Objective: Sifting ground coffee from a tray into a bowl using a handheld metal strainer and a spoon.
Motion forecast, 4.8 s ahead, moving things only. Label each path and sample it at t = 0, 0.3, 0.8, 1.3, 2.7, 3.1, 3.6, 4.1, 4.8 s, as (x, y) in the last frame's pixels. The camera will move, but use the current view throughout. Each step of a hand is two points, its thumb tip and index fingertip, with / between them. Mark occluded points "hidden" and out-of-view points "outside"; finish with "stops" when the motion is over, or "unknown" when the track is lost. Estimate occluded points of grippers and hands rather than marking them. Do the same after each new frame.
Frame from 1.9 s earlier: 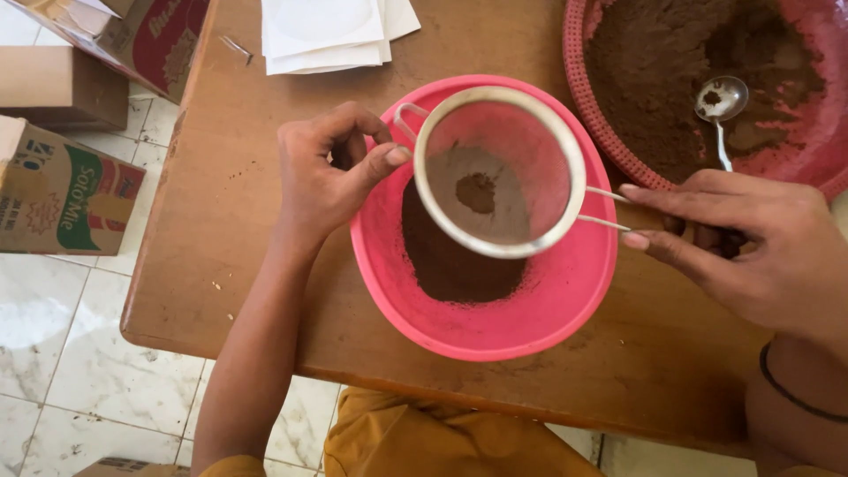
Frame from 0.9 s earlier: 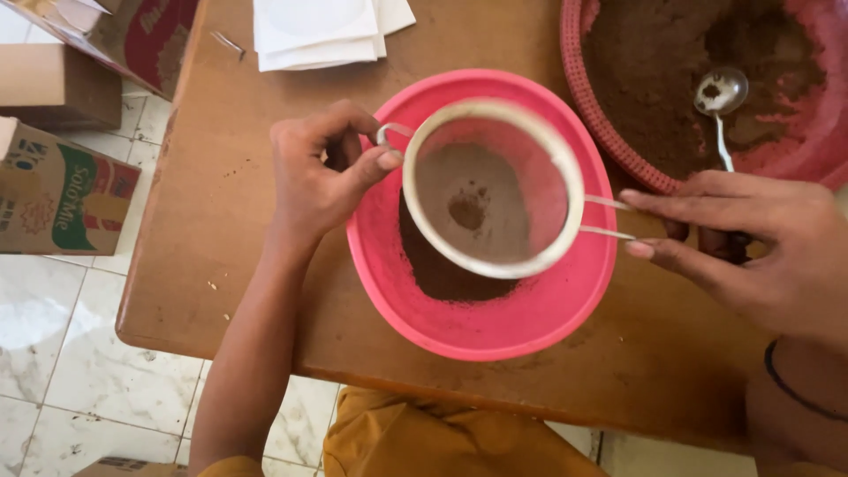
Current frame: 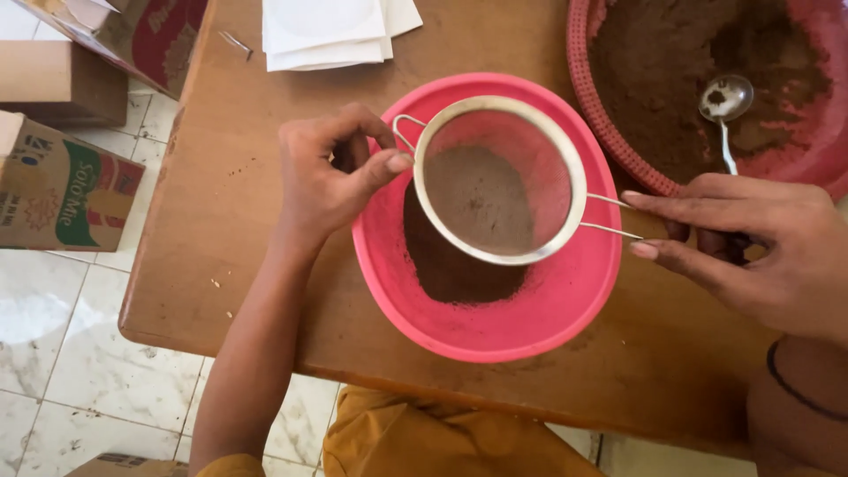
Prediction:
metal mesh strainer: (501, 180) (497, 192) (503, 168) (502, 144) outside outside outside outside outside
pink plastic bowl: (486, 220) (486, 220) (447, 212) (409, 206) (389, 182) stops
round red plastic tray: (726, 76) (726, 76) (726, 76) (726, 76) (726, 76) (726, 76) (710, 58) (670, 74) (759, 47)
left hand: (410, 161)/(389, 157) (400, 149)/(387, 154) (343, 138)/(323, 160) (301, 187)/(291, 210) (685, 289)/(640, 279) (729, 235)/(736, 179) (718, 219)/(715, 157) (675, 206)/(644, 181) outside
right hand: (638, 253)/(631, 192) (643, 262)/(630, 198) (641, 240)/(640, 183) (629, 231)/(637, 173) outside outside outside/(836, 135) (791, 91)/(804, 96) (803, 89)/(794, 139)

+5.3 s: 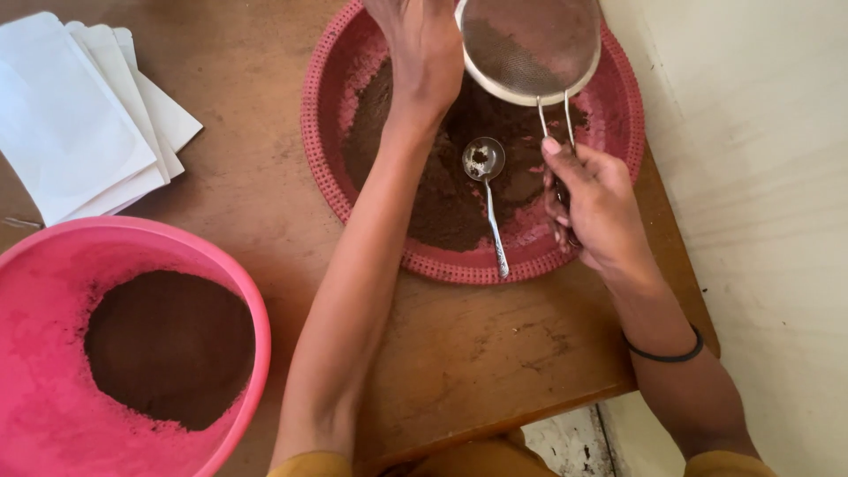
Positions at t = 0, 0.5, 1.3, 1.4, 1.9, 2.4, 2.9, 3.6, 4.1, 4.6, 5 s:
metal mesh strainer: (530, 40) (519, 47) (501, 54) (485, 64) (476, 56) (505, 62) (466, 43) (412, 28) (434, 32) (440, 31) (451, 47)
metal spoon: (489, 199) (489, 199) (489, 199) (489, 199) (489, 199) (489, 199) (489, 199) (492, 187) (530, 140) (566, 130) (590, 107)
right hand: (548, 148)/(547, 188) (537, 159)/(543, 190) (525, 167)/(528, 201) (529, 165)/(530, 205) (474, 219)/(481, 185) (470, 256)/(492, 175) (495, 213)/(486, 213) (491, 228)/(515, 237) (534, 185)/(553, 185) (559, 176)/(580, 186) (581, 150)/(593, 141)

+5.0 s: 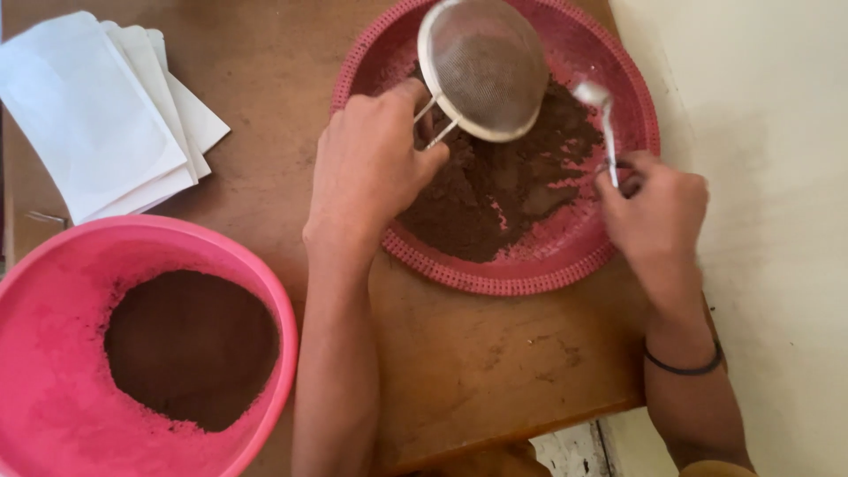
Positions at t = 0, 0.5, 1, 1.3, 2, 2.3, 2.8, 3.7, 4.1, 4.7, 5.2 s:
metal mesh strainer: (482, 69) (471, 87) (474, 96) (491, 102) (518, 148) (525, 154) (510, 115) (487, 86) (476, 79) (502, 109) (508, 115)
metal spoon: (607, 130) (574, 111) (558, 130) (578, 119) (571, 122) (576, 112) (603, 103) (578, 119) (581, 118) (601, 108) (576, 127)
left hand: (425, 149)/(417, 129) (413, 162)/(409, 136) (414, 167)/(410, 148) (422, 178)/(425, 155) (420, 205)/(443, 203) (419, 204)/(445, 207) (421, 189)/(432, 195) (401, 164)/(392, 169) (390, 166)/(384, 173) (402, 178)/(430, 178) (412, 184)/(436, 181)
right hand: (597, 171)/(608, 161) (586, 161)/(568, 167) (591, 158)/(574, 176) (598, 159)/(584, 180) (598, 151)/(583, 170) (610, 145)/(597, 161) (618, 141)/(602, 168) (601, 149)/(596, 195) (589, 162)/(580, 200) (609, 138)/(603, 180) (603, 159)/(593, 193)

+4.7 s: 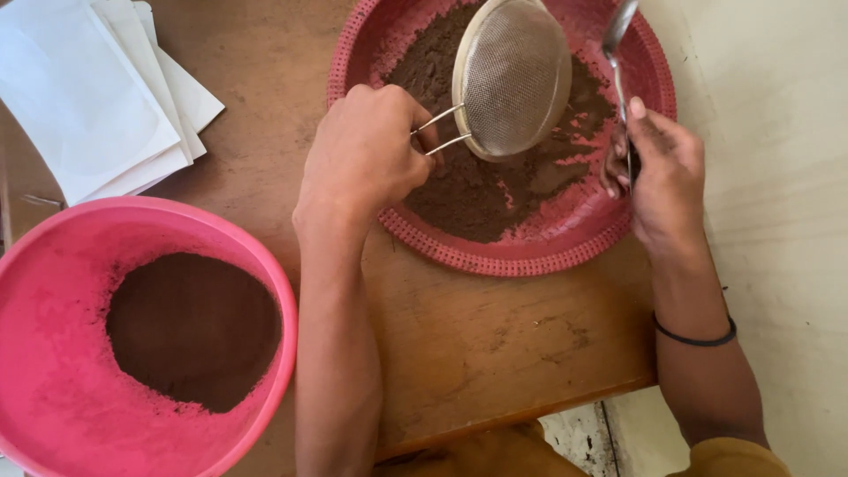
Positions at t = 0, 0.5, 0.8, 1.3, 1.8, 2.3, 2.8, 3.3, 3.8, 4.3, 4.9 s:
metal mesh strainer: (511, 80) (518, 86) (509, 85) (499, 81) (502, 84) (495, 60) (468, 36) (462, 35) (463, 41) (463, 44) (461, 50)
metal spoon: (617, 77) (590, 97) (578, 110) (557, 116) (596, 84) (636, 61) (608, 94) (616, 77) (566, 94) (546, 113) (529, 131)
left hand: (405, 155)/(435, 155) (415, 161)/(441, 158) (412, 159)/(429, 165) (412, 155)/(416, 161) (414, 151)/(435, 130) (421, 143)/(413, 143) (424, 122)/(383, 136) (414, 115)/(378, 133) (416, 113)/(377, 131) (414, 118)/(375, 137) (413, 120)/(373, 136)
right hand: (625, 110)/(617, 155) (619, 132)/(607, 169) (578, 166)/(577, 188) (570, 164)/(579, 192) (616, 127)/(614, 170) (648, 109)/(630, 128) (629, 112)/(634, 115) (633, 99)/(631, 98) (580, 101)/(589, 126) (557, 116)/(556, 131) (539, 133)/(542, 149)

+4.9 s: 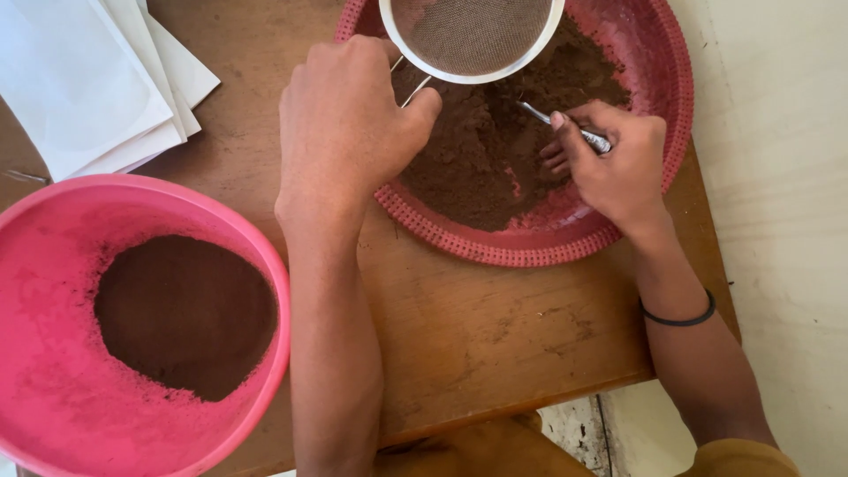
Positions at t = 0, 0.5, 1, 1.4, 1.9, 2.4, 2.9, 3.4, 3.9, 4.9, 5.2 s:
metal mesh strainer: (472, 21) (467, 22) (464, 21) (450, 23) (445, 39) (510, 103) (501, 91) (485, 77) (475, 82) (449, 70) (422, 47)
metal spoon: (538, 114) (555, 102) (552, 105) (570, 97) (645, 86) (623, 109) (548, 123) (545, 103) (528, 93) (631, 88) (597, 148)
left hand: (418, 97)/(375, 114) (412, 98)/(375, 111) (411, 98)/(377, 108) (396, 99)/(376, 109) (391, 119)/(361, 127) (436, 166)/(404, 161) (417, 163)/(383, 160) (405, 159)/(382, 165) (404, 155)/(382, 162) (387, 150)/(352, 156) (364, 138)/(337, 150)
right hand: (549, 116)/(551, 133) (593, 87)/(589, 92) (599, 86)/(588, 92) (628, 77)/(619, 85) (729, 61)/(706, 78) (719, 79)/(694, 98) (617, 138)/(610, 127) (584, 153)/(586, 140) (582, 151)/(585, 141) (687, 105)/(684, 90) (625, 128)/(625, 120)

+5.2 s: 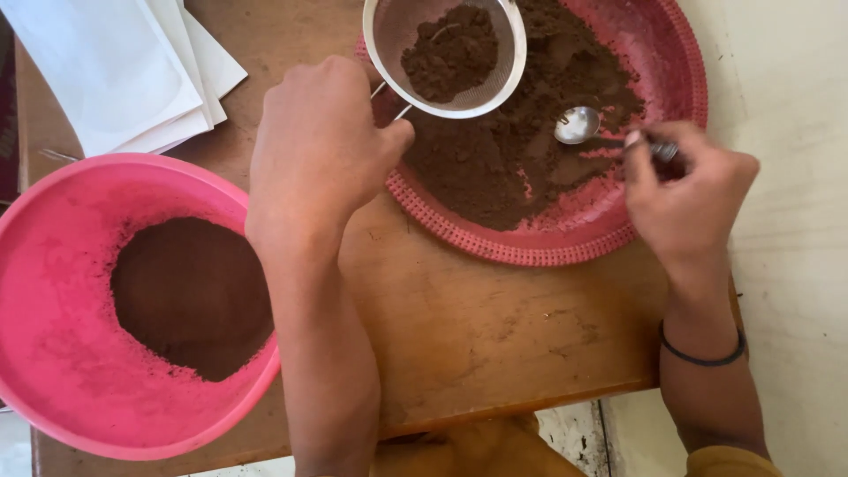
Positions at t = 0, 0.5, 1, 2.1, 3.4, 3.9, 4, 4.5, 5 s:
metal mesh strainer: (444, 42) (452, 52) (457, 52) (444, 55) (92, 231) (80, 245) (83, 245) (119, 248) (177, 245)
pink plastic bowl: (139, 306) (139, 306) (139, 306) (139, 306) (139, 306) (118, 294) (122, 290) (183, 275) (282, 232)
round red plastic tray: (530, 97) (530, 97) (534, 96) (529, 45) (431, 268) stops
metal spoon: (610, 138) (604, 176) (431, 310) stops
left hand: (383, 128)/(356, 138) (386, 134)/(357, 143) (381, 136)/(356, 146) (378, 147)/(330, 161) (53, 345)/(34, 293) (44, 353)/(38, 329) (46, 358)/(29, 319) (81, 355)/(74, 323) (149, 334)/(152, 326)
right hand: (637, 133)/(638, 125) (623, 195)/(621, 188) (532, 270)/(551, 216) (563, 188)/(589, 147) (408, 411)/(409, 397) (258, 445)/(232, 380) (245, 439)/(219, 376) (283, 393)/(299, 343) (371, 341)/(375, 295)

